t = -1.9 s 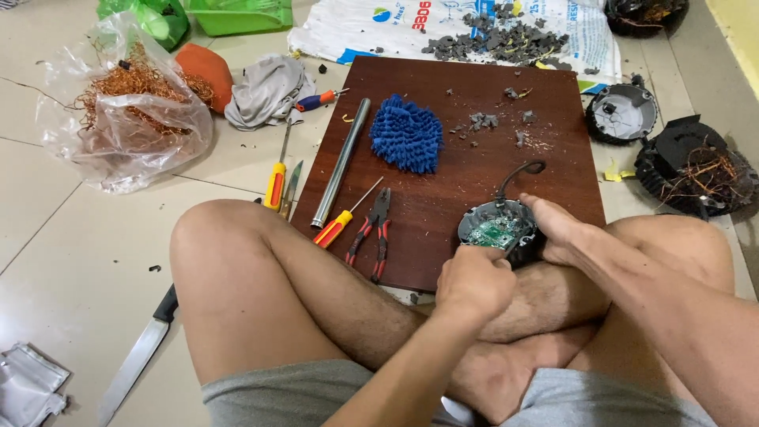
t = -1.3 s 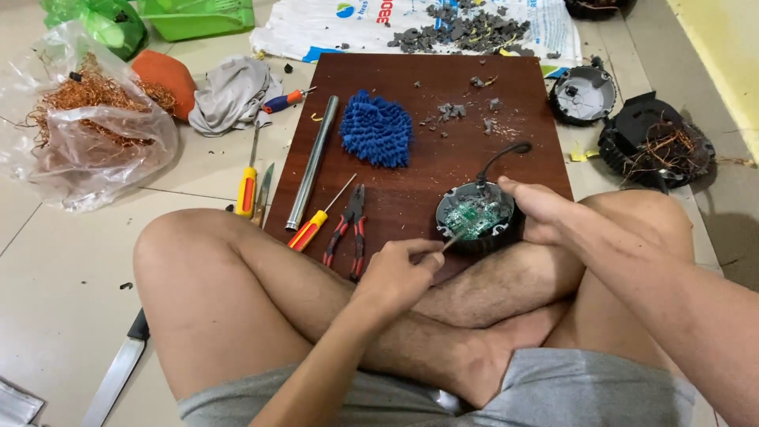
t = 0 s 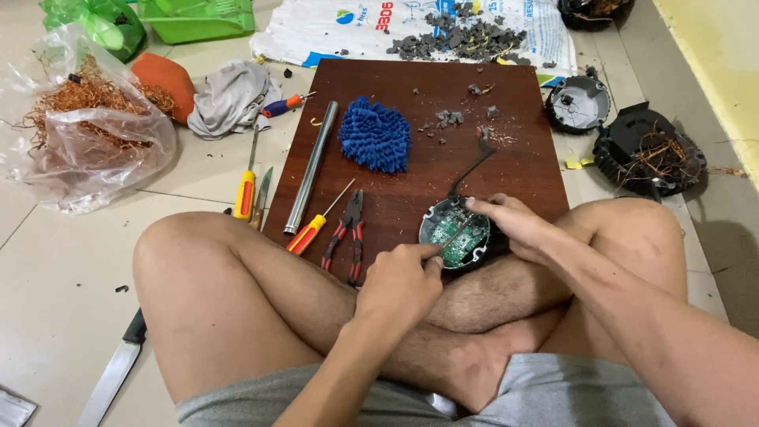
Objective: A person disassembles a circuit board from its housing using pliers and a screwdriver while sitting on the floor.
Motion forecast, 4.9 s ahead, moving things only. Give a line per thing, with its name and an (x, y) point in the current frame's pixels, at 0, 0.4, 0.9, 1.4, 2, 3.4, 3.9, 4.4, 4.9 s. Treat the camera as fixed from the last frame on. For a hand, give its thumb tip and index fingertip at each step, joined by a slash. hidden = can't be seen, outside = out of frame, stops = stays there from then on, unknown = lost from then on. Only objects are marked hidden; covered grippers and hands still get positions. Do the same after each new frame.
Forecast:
round black housing with green circuit board: (458, 234) (448, 242) (451, 244) (434, 251) (448, 242) (454, 238) (455, 237) stops
blue-handled screwdriver: (440, 249) (399, 256) (404, 262) (396, 261) (401, 261) hidden hidden (413, 248) (422, 244)
left hand: (431, 266)/(440, 253) (394, 265)/(404, 254) (393, 273)/(401, 263) (387, 271)/(397, 262) (390, 278)/(402, 276) (404, 275)/(412, 258) (407, 284)/(414, 254) (405, 261)/(413, 262) (419, 253)/(422, 249)
right hand: (463, 199)/(478, 202) (456, 230)/(473, 221) (451, 234)/(466, 219) (432, 241)/(423, 219) (436, 234)/(423, 207) (449, 223)/(444, 202) (450, 220)/(447, 197) (454, 219)/(447, 200) (456, 214)/(456, 195)

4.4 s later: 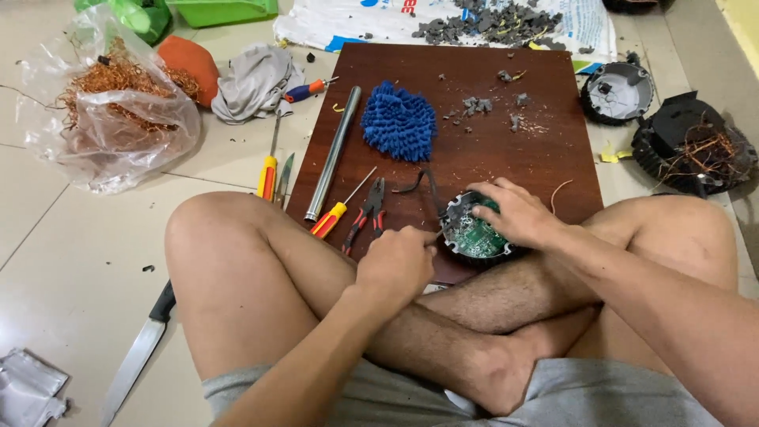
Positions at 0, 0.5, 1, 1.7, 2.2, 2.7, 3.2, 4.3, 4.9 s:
round black housing with green circuit board: (478, 228) (481, 223) (480, 224) (480, 223) (481, 222) (481, 224) (522, 200) (495, 221) (484, 224)
blue-handled screwdriver: (435, 237) (445, 233) (449, 235) (449, 237) (450, 231) (429, 222) (410, 215) (426, 201) (426, 201)
short yellow and red screwdriver: (338, 210) (338, 210) (338, 210) (338, 210) (338, 210) (338, 210) (338, 210) (416, 207) (416, 230)
left hand: (426, 250)/(435, 252) (441, 242)/(444, 238) (440, 248)/(445, 247) (440, 262)/(447, 245) (430, 257)/(444, 250) (435, 264)/(441, 245) (402, 221)/(407, 221) (419, 221)/(398, 221) (411, 240)/(404, 239)
right hand: (477, 209)/(471, 189) (480, 204)/(479, 183) (479, 208)/(478, 186) (478, 209)/(479, 186) (480, 210)/(481, 188) (479, 206)/(479, 188) (523, 182)/(538, 165) (481, 204)/(491, 191) (461, 202)/(479, 189)

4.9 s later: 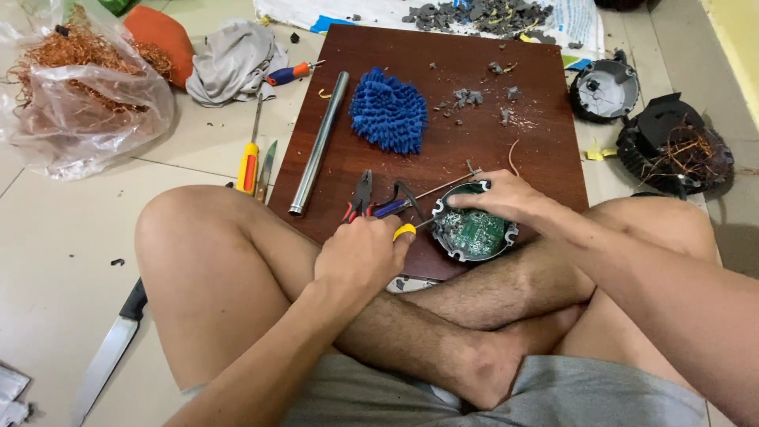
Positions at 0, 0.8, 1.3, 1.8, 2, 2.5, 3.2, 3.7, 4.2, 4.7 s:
short yellow and red screwdriver: (407, 230) (406, 229) (407, 230) (430, 232) (425, 251) (415, 248) stops
left hand: (402, 241)/(395, 239) (405, 235)/(402, 231) (405, 236)/(402, 234) (424, 224)/(424, 247) (438, 232)/(430, 256) (410, 233)/(418, 251) (416, 257)/(399, 244) (416, 251)/(394, 254) (405, 231)/(394, 252) (432, 243)/(395, 243)
right hand: (451, 201)/(469, 187) (457, 208)/(467, 197) (457, 206)/(467, 194) (461, 209)/(467, 198) (470, 193)/(467, 197) (468, 182)/(470, 207) (470, 180)/(476, 204) (468, 182)/(473, 203) (470, 181)/(475, 203) (468, 182)/(470, 200)

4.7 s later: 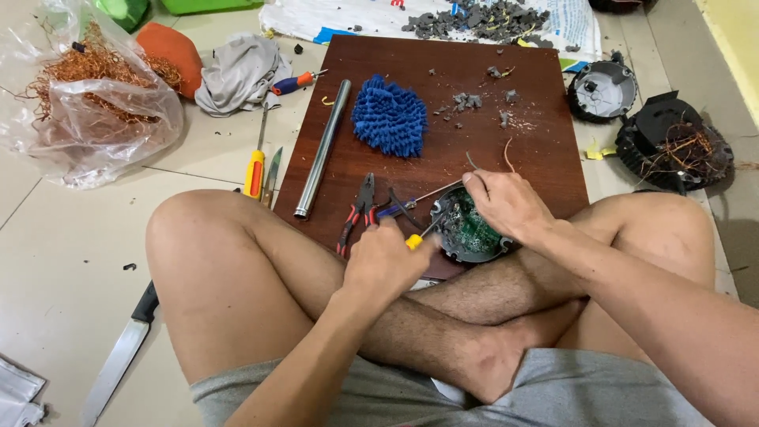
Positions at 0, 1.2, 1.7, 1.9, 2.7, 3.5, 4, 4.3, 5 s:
round black housing with green circuit board: (472, 223) (474, 224) (476, 224) (476, 223) (482, 216) (476, 222) (475, 223) (474, 223) (487, 212)
short yellow and red screwdriver: (414, 241) (420, 228) (430, 226) (426, 232) (439, 238) (421, 227) (423, 227) stops
left hand: (432, 239)/(395, 241) (409, 245)/(399, 240) (420, 226)/(407, 238) (427, 240)/(408, 228) (446, 242)/(430, 241) (427, 234)/(417, 223) (427, 237)/(418, 224) (426, 234)/(419, 222) (427, 245)/(414, 226)
right hand: (466, 181)/(469, 199) (463, 205)/(471, 194) (465, 205)/(477, 200) (464, 207)/(476, 201) (467, 202)/(487, 207) (462, 203)/(477, 204) (461, 202)/(475, 205) (461, 204)/(476, 206) (477, 195)/(481, 177)

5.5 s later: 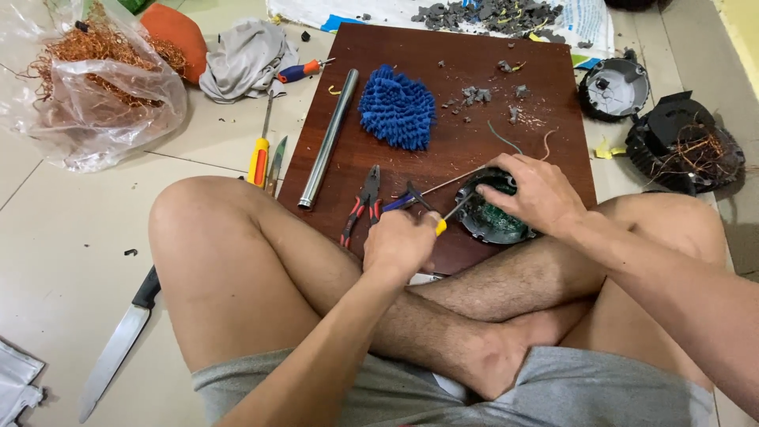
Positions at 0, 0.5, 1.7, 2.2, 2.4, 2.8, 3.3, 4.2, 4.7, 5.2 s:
round black housing with green circuit board: (496, 206) (500, 205) (498, 206) (498, 206) (502, 205) (505, 203) (505, 206) (514, 168) (493, 163) (541, 149)
short yellow and red screwdriver: (440, 225) (441, 230) (438, 223) (448, 219) (455, 216) (465, 220) (467, 218) (427, 185) (456, 202) (456, 202)
handful of small grey fragments: hidden hidden hidden hidden hidden hidden hidden hidden (442, 209) (438, 230)
left hand: (441, 221)/(434, 250) (436, 229)/(440, 253) (427, 220)/(416, 238) (443, 218)/(436, 237) (459, 228)/(449, 224) (471, 229)/(465, 216) (474, 225)/(470, 219) (449, 181)/(456, 197) (426, 192)/(450, 191) (404, 193)/(441, 215)
right hand: (486, 190)/(490, 169) (491, 191)/(496, 165) (496, 202)/(497, 165) (497, 201)/(502, 166) (498, 200)/(508, 169) (501, 197)/(518, 171) (494, 206)/(514, 192) (523, 167)/(537, 131) (513, 175)/(506, 128) (544, 149)/(584, 143)

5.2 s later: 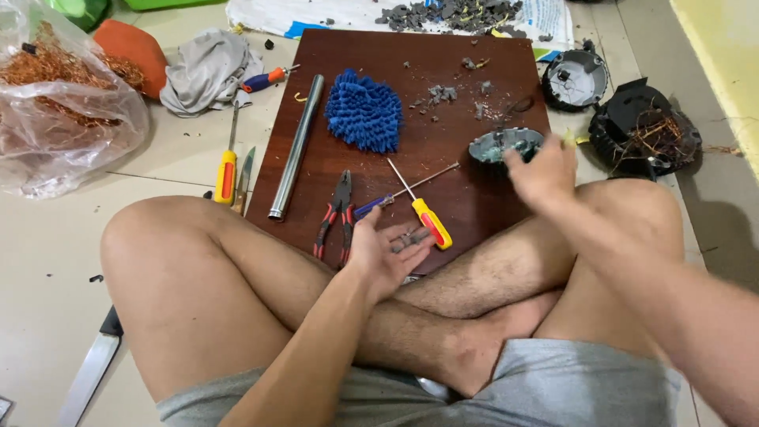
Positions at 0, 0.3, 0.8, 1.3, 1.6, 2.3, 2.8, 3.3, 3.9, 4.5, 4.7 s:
round black housing with green circuit board: (505, 152) (510, 155) (510, 155) (510, 155) (510, 155) (510, 155) (511, 162) (493, 180) (475, 196) (486, 196) (481, 199)
short yellow and red screwdriver: (421, 208) (421, 208) (421, 208) (421, 208) (421, 208) (421, 208) (430, 214) (400, 222) (366, 206) (401, 223) (407, 229)
handful of small grey fragments: (409, 240) (414, 249) (411, 258) (415, 258) (426, 253) (417, 266) hidden hidden hidden hidden hidden
left hand: (372, 206)/(412, 225) (381, 206)/(421, 230) (385, 210)/(430, 237) (395, 210)/(432, 240) (398, 209)/(434, 237) (412, 236)/(418, 253) (451, 215)/(435, 208) (401, 230)/(391, 221) (372, 233)/(364, 210) (398, 256)/(402, 228) (412, 239)/(401, 224)
right hand: (508, 152)/(545, 143) (429, 235)/(421, 225) (427, 258)/(429, 248) (429, 251)/(434, 243) (443, 220)/(442, 212) (658, 110)/(623, 117) (516, 178)/(541, 166) (513, 183)/(509, 160) (499, 188)/(502, 173) (484, 178)/(513, 176) (483, 185)/(515, 180)

